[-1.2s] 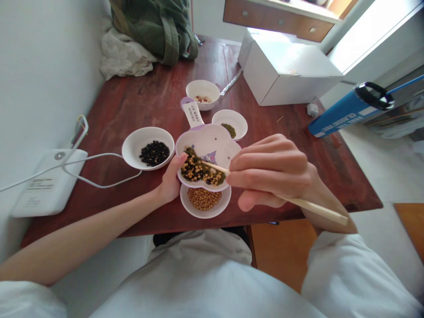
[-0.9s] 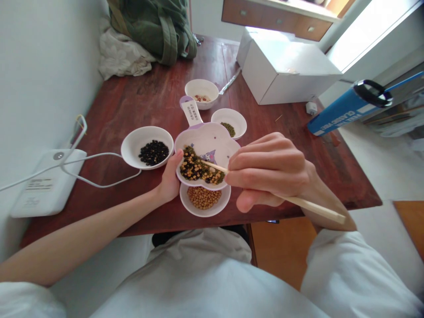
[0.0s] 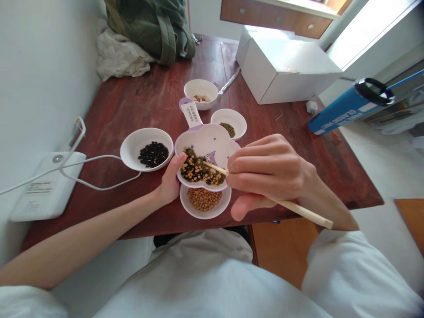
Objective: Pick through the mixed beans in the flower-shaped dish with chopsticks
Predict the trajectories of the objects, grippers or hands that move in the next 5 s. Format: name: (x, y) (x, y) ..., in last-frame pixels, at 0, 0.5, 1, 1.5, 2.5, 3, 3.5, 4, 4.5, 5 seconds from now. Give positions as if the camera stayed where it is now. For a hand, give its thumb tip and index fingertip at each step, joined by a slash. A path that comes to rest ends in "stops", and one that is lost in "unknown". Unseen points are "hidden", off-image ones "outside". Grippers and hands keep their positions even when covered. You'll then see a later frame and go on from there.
pair of wooden chopsticks: (264, 191) (258, 196) (255, 189) (251, 183) (249, 181) (248, 181) (250, 181) (281, 151) (267, 155) (263, 156)
right hand: (226, 224)/(236, 188) (224, 225)/(235, 191) (222, 213)/(232, 187) (218, 206)/(227, 181) (218, 202)/(226, 178) (218, 200)/(225, 178) (219, 203)/(226, 179) (269, 174)/(244, 169) (263, 161)/(252, 166) (245, 156)/(243, 169)

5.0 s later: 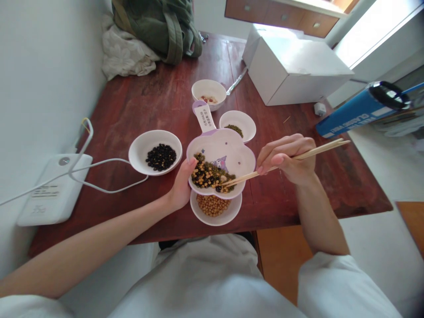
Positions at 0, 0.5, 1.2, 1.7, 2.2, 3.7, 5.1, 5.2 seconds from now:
pair of wooden chopsticks: (282, 164) (283, 163) (276, 164) (275, 165) (274, 165) (280, 163) (285, 173) (285, 173)
right hand: (265, 164)/(259, 176) (276, 156)/(265, 174) (281, 150)/(268, 174) (282, 149)/(266, 171) (279, 149)/(263, 173) (294, 144)/(270, 168) (291, 182)/(270, 184) (292, 182)/(271, 184)

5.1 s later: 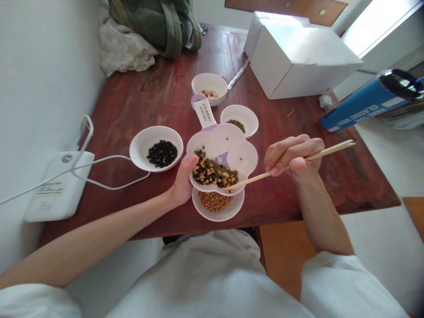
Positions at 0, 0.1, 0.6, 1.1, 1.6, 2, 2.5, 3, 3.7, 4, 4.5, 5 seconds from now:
right hand: (295, 176)/(272, 178) (295, 176)/(273, 178) (297, 175)/(273, 180) (287, 172)/(268, 176) (287, 178)/(267, 181) (295, 182)/(271, 181) (289, 173)/(267, 174) (288, 179)/(266, 180) (287, 172)/(269, 178) (283, 171)/(266, 178) (289, 176)/(267, 179) (283, 177)/(264, 179)

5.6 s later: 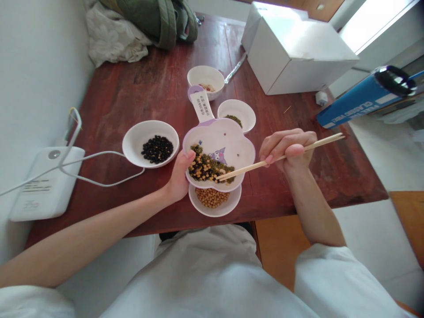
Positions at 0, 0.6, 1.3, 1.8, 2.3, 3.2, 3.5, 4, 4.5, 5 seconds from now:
left hand: (197, 149)/(206, 149) (198, 148)/(207, 148) (197, 149)/(205, 153) (198, 148)/(203, 159) (196, 149)/(202, 160) (196, 149)/(209, 152) (197, 148)/(207, 149) (198, 148)/(207, 150) (197, 148)/(209, 149) (198, 149)/(205, 154)
right hand: (292, 156)/(268, 166) (293, 148)/(267, 163) (296, 144)/(270, 167) (278, 160)/(258, 169) (269, 160)/(257, 169) (283, 169)/(263, 175) (285, 166)/(263, 174) (282, 154)/(260, 168) (268, 152)/(257, 169) (271, 156)/(260, 172)

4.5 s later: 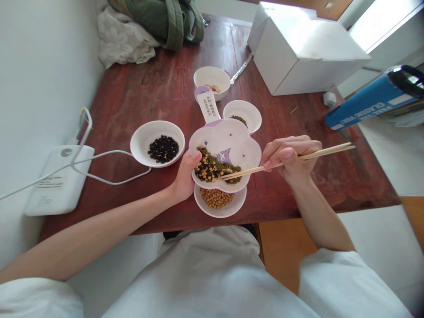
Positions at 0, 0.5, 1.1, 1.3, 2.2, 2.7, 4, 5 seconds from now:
pair of wooden chopsticks: (284, 163) (287, 165) (286, 164) (285, 163) (295, 157) (287, 167) (290, 166) (269, 152)
left hand: (204, 149)/(214, 150) (205, 149)/(211, 154) (203, 149)/(207, 157) (203, 149)/(211, 152) (203, 151)/(215, 152) (203, 150)/(207, 162) (205, 150)/(212, 152) (205, 150)/(210, 155)
right hand: (276, 153)/(263, 170) (279, 157)/(266, 174) (288, 152)/(269, 171) (289, 150)/(268, 168) (310, 136)/(284, 164) (276, 160)/(264, 175) (289, 152)/(271, 174) (292, 123)/(268, 152)

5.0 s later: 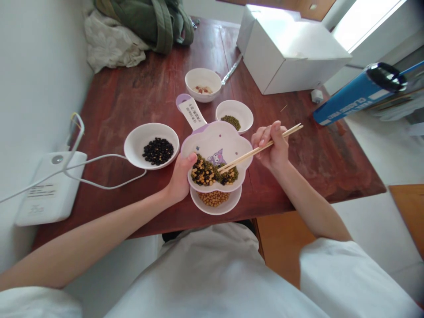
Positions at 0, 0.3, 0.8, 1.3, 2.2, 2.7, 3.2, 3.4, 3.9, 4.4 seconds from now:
pair of wooden chopsticks: (260, 148) (255, 152) (243, 154) (241, 152) (262, 152) (256, 163) (260, 159) stops
left hand: (199, 149)/(204, 154) (201, 149)/(208, 142) (199, 146)/(210, 142) (195, 144)/(213, 145) (188, 142)/(216, 145) stops
right hand: (280, 120)/(260, 149) (265, 125)/(253, 149) (251, 142)/(231, 134) (247, 141)/(227, 131) (280, 153)/(253, 165) (257, 171)/(249, 176) (266, 163)/(251, 174) (268, 161)/(253, 172) (266, 161)/(251, 172) (266, 166)/(249, 175)

